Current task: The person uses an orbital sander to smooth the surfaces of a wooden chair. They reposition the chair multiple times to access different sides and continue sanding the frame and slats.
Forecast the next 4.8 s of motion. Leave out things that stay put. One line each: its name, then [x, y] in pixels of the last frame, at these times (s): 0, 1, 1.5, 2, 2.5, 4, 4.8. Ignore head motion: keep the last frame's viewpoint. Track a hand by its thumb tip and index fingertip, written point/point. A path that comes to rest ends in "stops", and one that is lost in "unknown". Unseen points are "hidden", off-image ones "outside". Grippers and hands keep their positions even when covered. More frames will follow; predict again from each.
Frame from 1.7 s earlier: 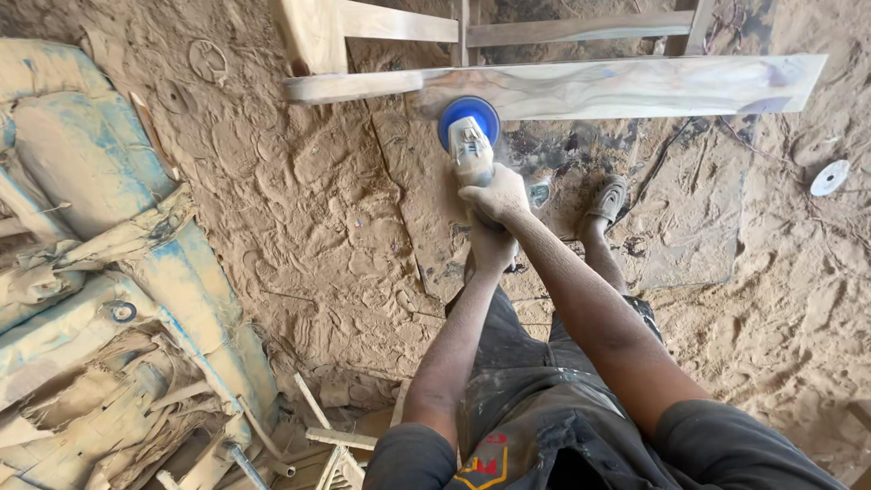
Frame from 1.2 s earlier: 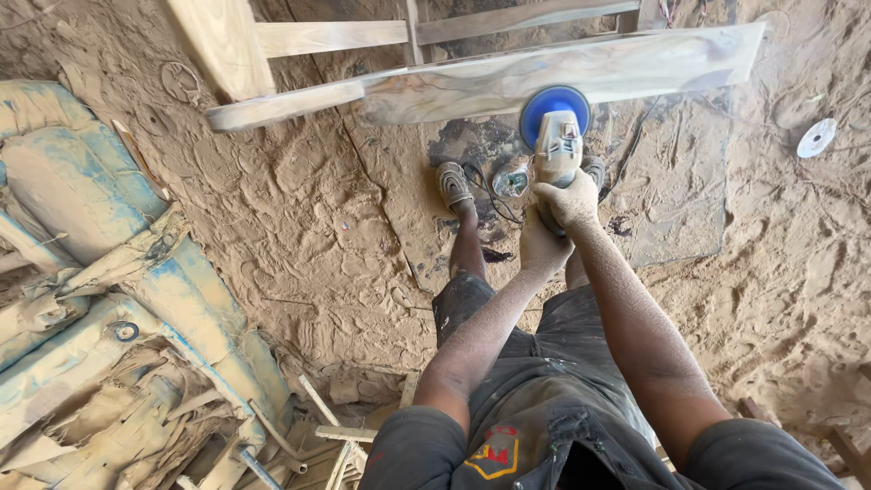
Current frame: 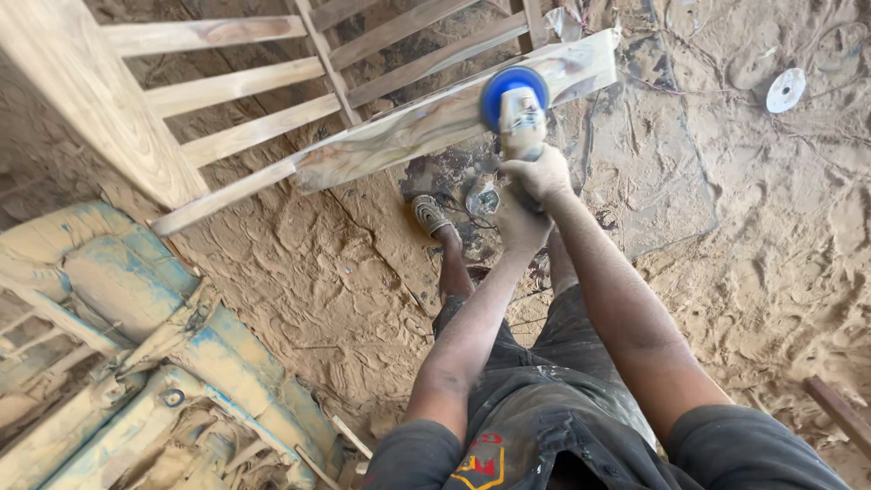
power sander with blue disc: [521, 125] [623, 76] [582, 95] [628, 79] [642, 89] [607, 119] [590, 132]
left hand: [550, 195]/[524, 183] [617, 176]/[582, 151] [600, 179]/[562, 158] [628, 173]/[590, 152] [634, 181]/[596, 162] [617, 210]/[574, 189] [595, 217]/[560, 199]
right hand: [505, 167]/[518, 161] [594, 115]/[597, 111] [563, 140]/[572, 131] [598, 121]/[601, 114] [612, 127]/[613, 121] [580, 162]/[584, 154] [566, 173]/[568, 165]

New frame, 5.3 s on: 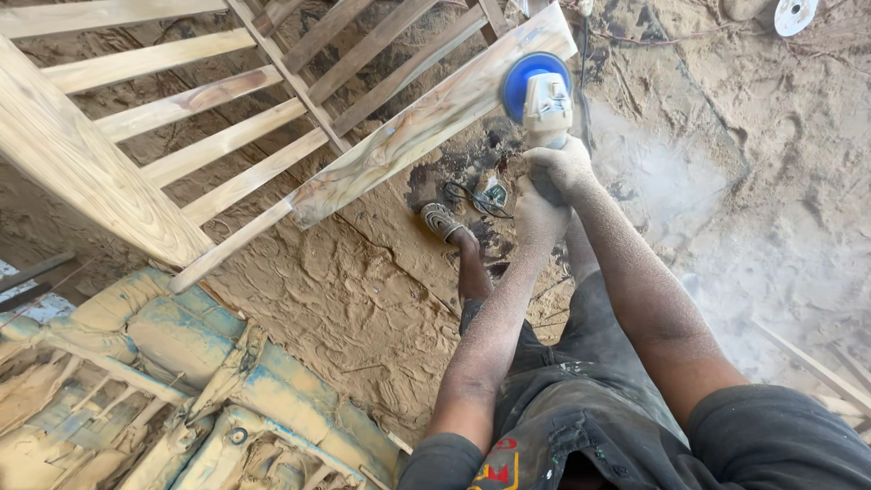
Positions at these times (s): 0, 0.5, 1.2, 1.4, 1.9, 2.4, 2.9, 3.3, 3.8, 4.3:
power sander with blue disc: [546, 112] [496, 134] [568, 92] [504, 109] [409, 179] [448, 187] [374, 206] [261, 242] [403, 146] [469, 109]
left hand: [565, 198]/[527, 183] [531, 208]/[495, 196] [574, 189]/[539, 168] [529, 197]/[494, 180] [454, 243]/[417, 227] [488, 236]/[468, 222] [422, 256]/[396, 256] [312, 272]/[310, 270] [450, 217]/[417, 206] [509, 203]/[473, 179]
right hand: [528, 155]/[533, 147] [485, 180]/[491, 168] [542, 134]/[550, 128] [490, 157]/[497, 147] [403, 221]/[413, 209] [450, 227]/[459, 213] [379, 240]/[390, 231] [262, 267]/[288, 255] [391, 170]/[412, 170] [452, 145]/[464, 141]

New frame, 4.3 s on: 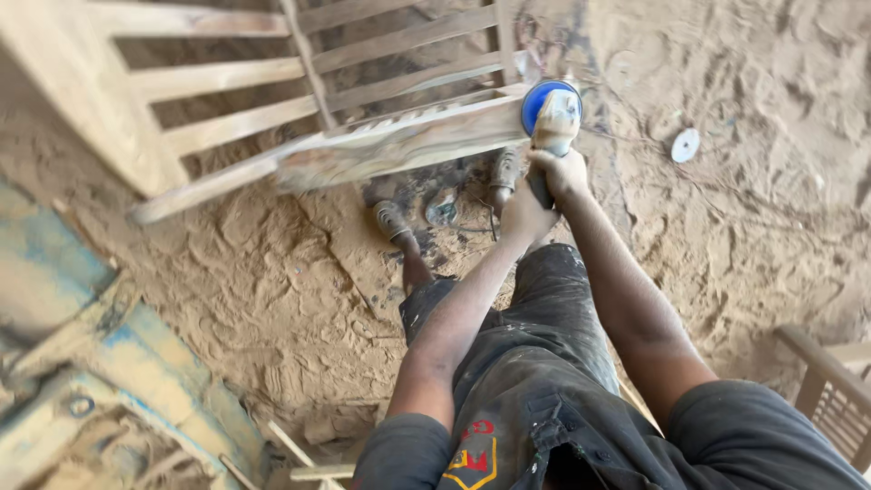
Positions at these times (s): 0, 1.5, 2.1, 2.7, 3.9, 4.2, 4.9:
power sander with blue disc: [553, 128] [615, 158] [428, 170] [212, 237] [154, 263] [228, 232] [295, 200]
left hand: [559, 215]/[525, 186] [579, 221]/[568, 190] [451, 249]/[418, 233] [269, 320]/[247, 295] [210, 333]/[224, 298] [293, 309]/[273, 280] outside
right hand: [532, 152]/[536, 152] [590, 175]/[586, 163] [432, 199]/[419, 186] [207, 275]/[219, 257] [166, 300]/[189, 268] [225, 287]/[239, 258] [295, 230]/[292, 196]

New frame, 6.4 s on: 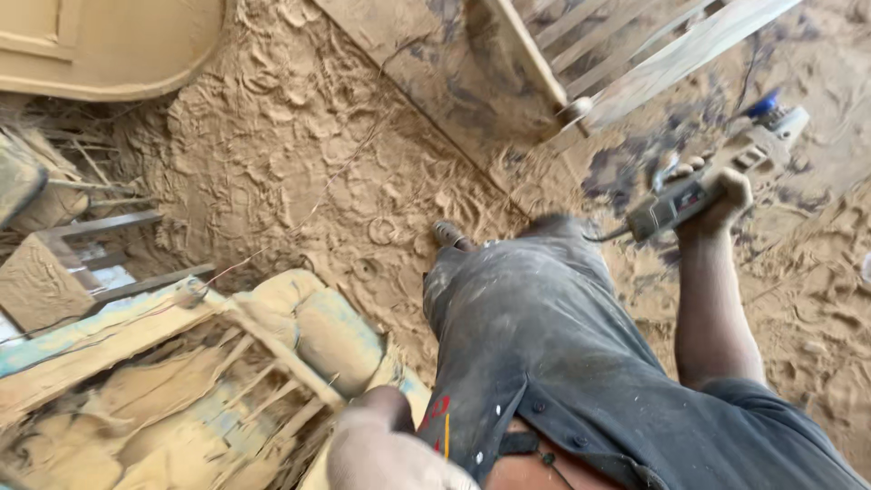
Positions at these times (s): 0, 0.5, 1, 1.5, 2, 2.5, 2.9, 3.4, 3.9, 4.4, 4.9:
power sander with blue disc: [735, 163] [555, 78] outside outside outside outside outside [461, 10] [445, 2] [500, 85] [513, 106]
left hand: outside/[514, 459] [432, 153]/[425, 133] [428, 79]/[418, 59] [409, 5]/outside [391, 9]/[392, 0] [385, 55]/[392, 34] [396, 21]/[395, 3] [412, 73]/[413, 52] [412, 74]/[407, 50] [434, 121]/[443, 94] [437, 129]/[451, 101]
right hand: [720, 172]/[706, 154] [528, 93]/[532, 82] [416, 12]/[429, 9] outside outside outside outside [418, 13]/[440, 20] [404, 16]/[432, 28] [460, 77]/[478, 81] [477, 95]/[490, 99]

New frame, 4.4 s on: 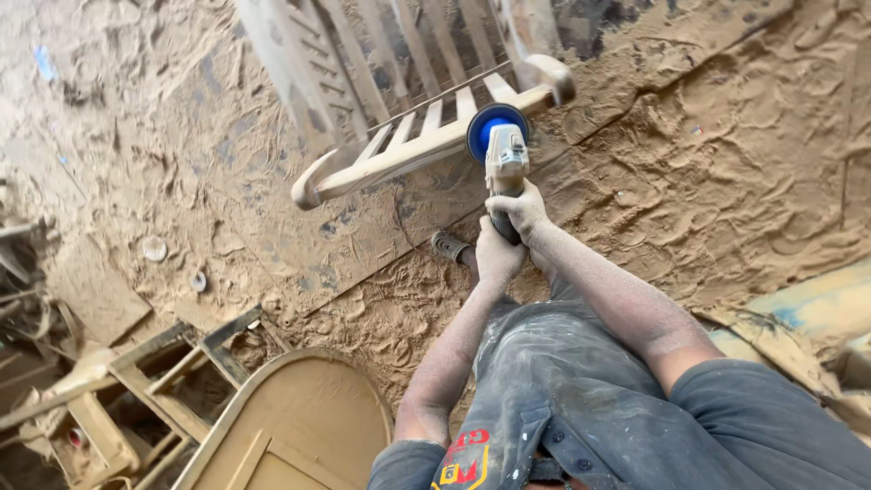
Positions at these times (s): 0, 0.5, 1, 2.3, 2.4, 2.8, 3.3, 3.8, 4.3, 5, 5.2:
power sander with blue disc: [505, 159] [530, 149] [483, 183] [406, 209] [414, 209] [453, 179] [336, 173] [376, 176] [469, 157] [476, 148] [517, 119]
left hand: [524, 237]/[497, 221] [532, 235]/[506, 214] [511, 256]/[483, 242] [459, 258]/[430, 248] [467, 259]/[440, 250] [497, 258]/[470, 247] [384, 186]/[393, 188] [434, 202]/[440, 203] [501, 234]/[501, 229] [521, 213]/[516, 209] [546, 191]/[543, 193]
right hand: [491, 203]/[494, 182] [514, 188]/[515, 173] [474, 229]/[477, 207] [414, 250]/[425, 220] [421, 252]/[429, 220] [449, 223]/[453, 206] [327, 189]/[341, 184] [371, 193]/[384, 191] [453, 176]/[467, 174] [466, 169]/[471, 169] [505, 140]/[509, 141]

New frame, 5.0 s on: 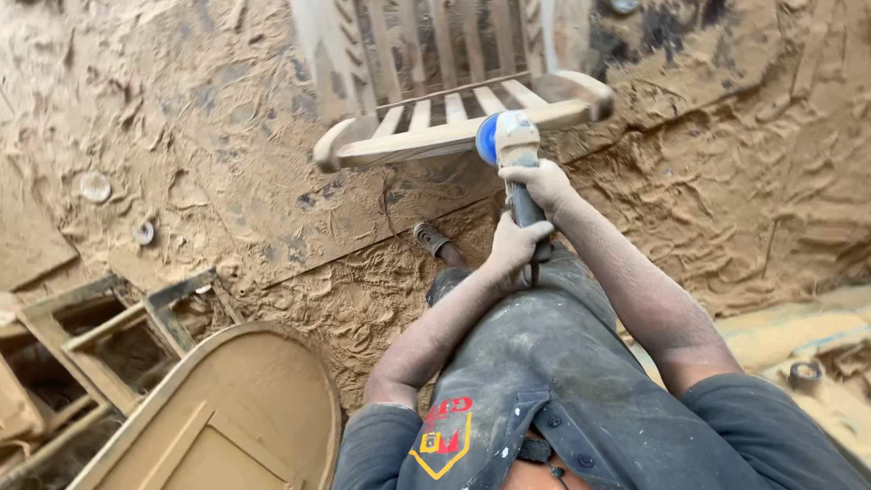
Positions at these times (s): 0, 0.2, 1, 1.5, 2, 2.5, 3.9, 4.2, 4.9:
power sander with blue disc: [516, 154] [558, 135] [540, 157] [451, 178] [426, 218] [429, 181] [493, 152] [480, 107] [528, 113]
left hand: [548, 223]/[541, 218] [573, 206]/[568, 208] [561, 230]/[544, 222] [483, 251]/[476, 236] [473, 274]/[450, 259] [490, 326]/[461, 320] [487, 318]/[468, 320] [483, 323]/[464, 322] [474, 317]/[456, 313]
right hand: [503, 172]/[505, 173] [543, 152]/[544, 154] [528, 174]/[530, 177] [438, 207]/[458, 194] [419, 253]/[434, 232] [431, 201]/[435, 185] [476, 131]/[487, 123] [512, 130]/[524, 124] [543, 144]/[553, 143]

